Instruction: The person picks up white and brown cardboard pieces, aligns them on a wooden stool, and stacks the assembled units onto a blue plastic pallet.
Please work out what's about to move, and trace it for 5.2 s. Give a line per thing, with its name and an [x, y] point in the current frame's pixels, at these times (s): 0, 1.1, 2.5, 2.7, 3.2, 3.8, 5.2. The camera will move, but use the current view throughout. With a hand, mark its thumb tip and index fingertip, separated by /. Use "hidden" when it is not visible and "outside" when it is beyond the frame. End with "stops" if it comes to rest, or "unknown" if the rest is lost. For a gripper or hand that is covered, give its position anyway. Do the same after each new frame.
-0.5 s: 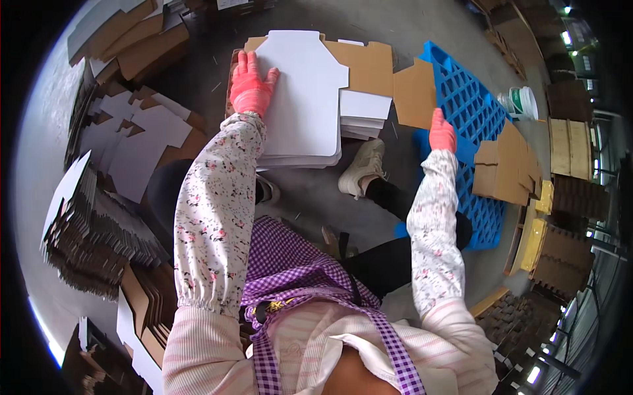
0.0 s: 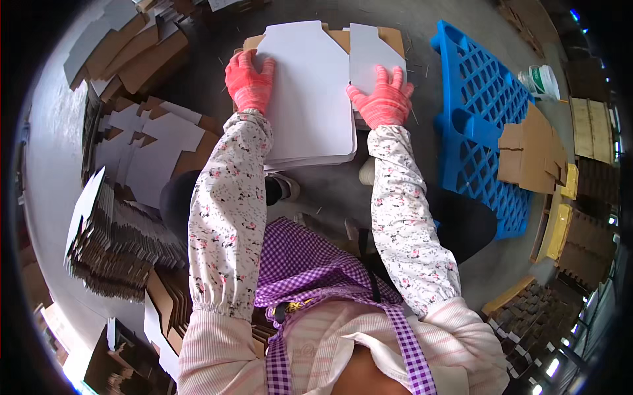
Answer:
white and brown die-cut cardboard blank: [533, 150] [533, 150] [545, 155] [562, 142] [317, 77] [315, 80] [320, 90]
left hand: [276, 61]/[257, 51] [337, 90]/[355, 78] [334, 87]/[354, 77] [324, 86]/[342, 76] [268, 53]/[267, 50] [277, 65]/[249, 50] [306, 63]/[300, 44]
right hand: [353, 91]/[383, 68] [496, 127]/[513, 119] [519, 176]/[525, 175] [579, 167]/[581, 164] [381, 113]/[394, 93] [469, 104]/[455, 102] [350, 57]/[366, 38]

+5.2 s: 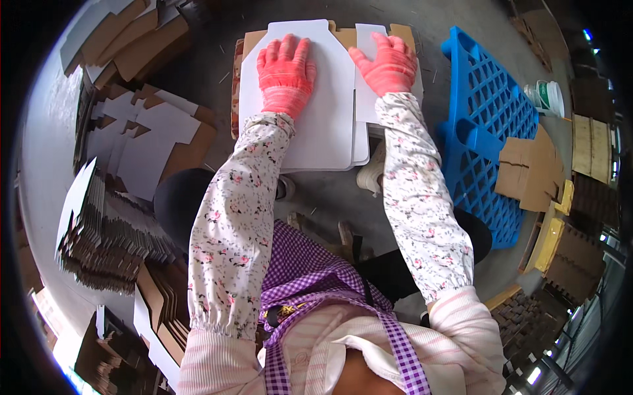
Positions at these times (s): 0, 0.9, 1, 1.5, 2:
left hand: [313, 60]/[309, 39] [327, 65]/[337, 48] [327, 71]/[343, 57] [334, 83]/[356, 72] [323, 78]/[342, 69]
right hand: [360, 57]/[378, 38] [359, 48]/[385, 30] [361, 51]/[385, 32] [363, 55]/[378, 38] [481, 143]/[496, 134]

